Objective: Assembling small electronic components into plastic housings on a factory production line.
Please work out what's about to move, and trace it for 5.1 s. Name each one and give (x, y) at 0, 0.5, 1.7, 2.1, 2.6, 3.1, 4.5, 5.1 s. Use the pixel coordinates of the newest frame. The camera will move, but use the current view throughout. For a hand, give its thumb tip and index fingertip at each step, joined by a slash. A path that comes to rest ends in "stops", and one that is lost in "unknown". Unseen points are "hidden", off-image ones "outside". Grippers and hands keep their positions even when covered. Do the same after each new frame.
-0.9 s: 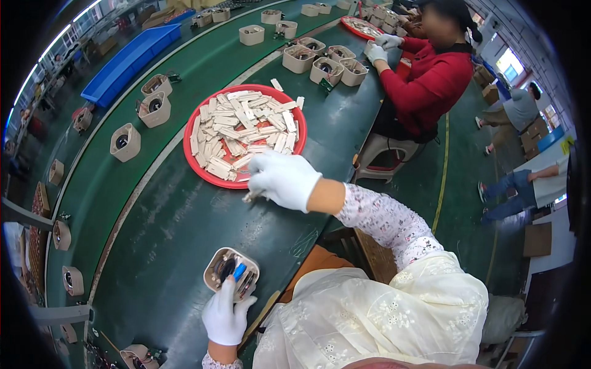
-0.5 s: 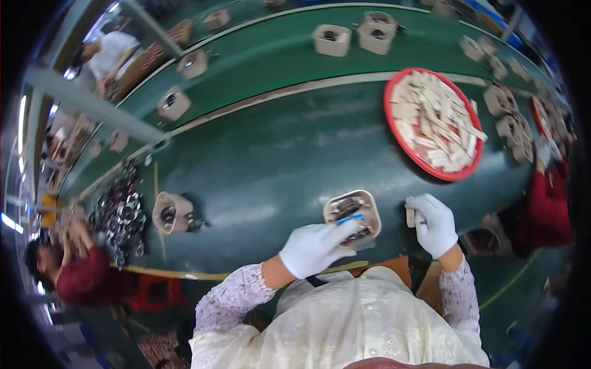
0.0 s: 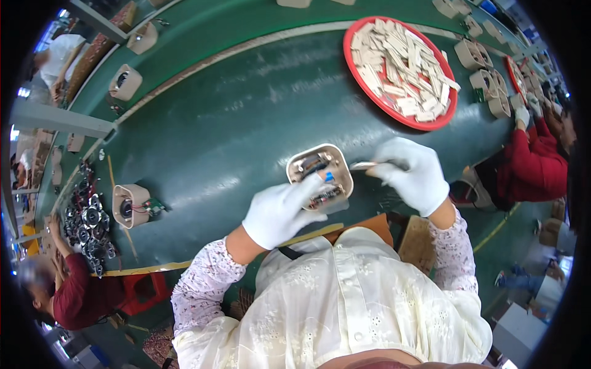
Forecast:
beige speaker housing with blue battery: (319, 177) (316, 175) (295, 161) outside stops
beige speaker housing with blue battery: (142, 37) (142, 37) (142, 37) (142, 37) (159, 16) (213, 17) (339, 146) (343, 151)
small cream plastic strip: (363, 166) (325, 201) hidden hidden hidden hidden hidden hidden
thin metal hand tool: hidden hidden hidden (363, 208) (372, 199) (381, 189) (403, 183) (375, 186)
left hand: (320, 219)/(319, 171) (317, 213)/(323, 179) (301, 203)/(308, 183) (243, 41)/(234, 17) (178, 15)/(173, 11) (204, 28)/(204, 23) (292, 175)/(291, 154) (325, 180)/(314, 169)
right hand: (373, 172)/(373, 163) (341, 194)/(330, 187) (360, 173)/(358, 163) (344, 186)/(343, 175) (358, 161)/(357, 149) (363, 163)/(362, 152) (384, 157)/(369, 145) (352, 191)/(357, 169)

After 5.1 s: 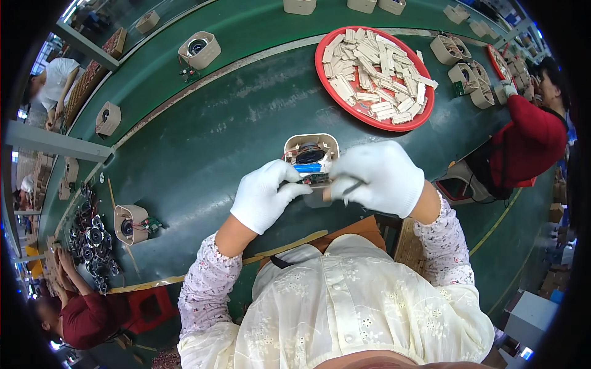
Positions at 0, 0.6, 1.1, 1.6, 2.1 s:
beige speaker housing with blue battery: (310, 160) (319, 164) (309, 171) (312, 168) (311, 165)
thin metal hand tool: (351, 189) (319, 204) (317, 217) (383, 160) (367, 172)
left hand: (306, 189)/(294, 180) (295, 201)/(309, 188) (301, 210)/(301, 181) (306, 209)/(316, 193) (310, 210)/(316, 193)
right hand: (330, 196)/(332, 176) (330, 186)/(328, 182) (325, 196)/(322, 196) (342, 154)/(328, 155) (334, 167)/(318, 176)

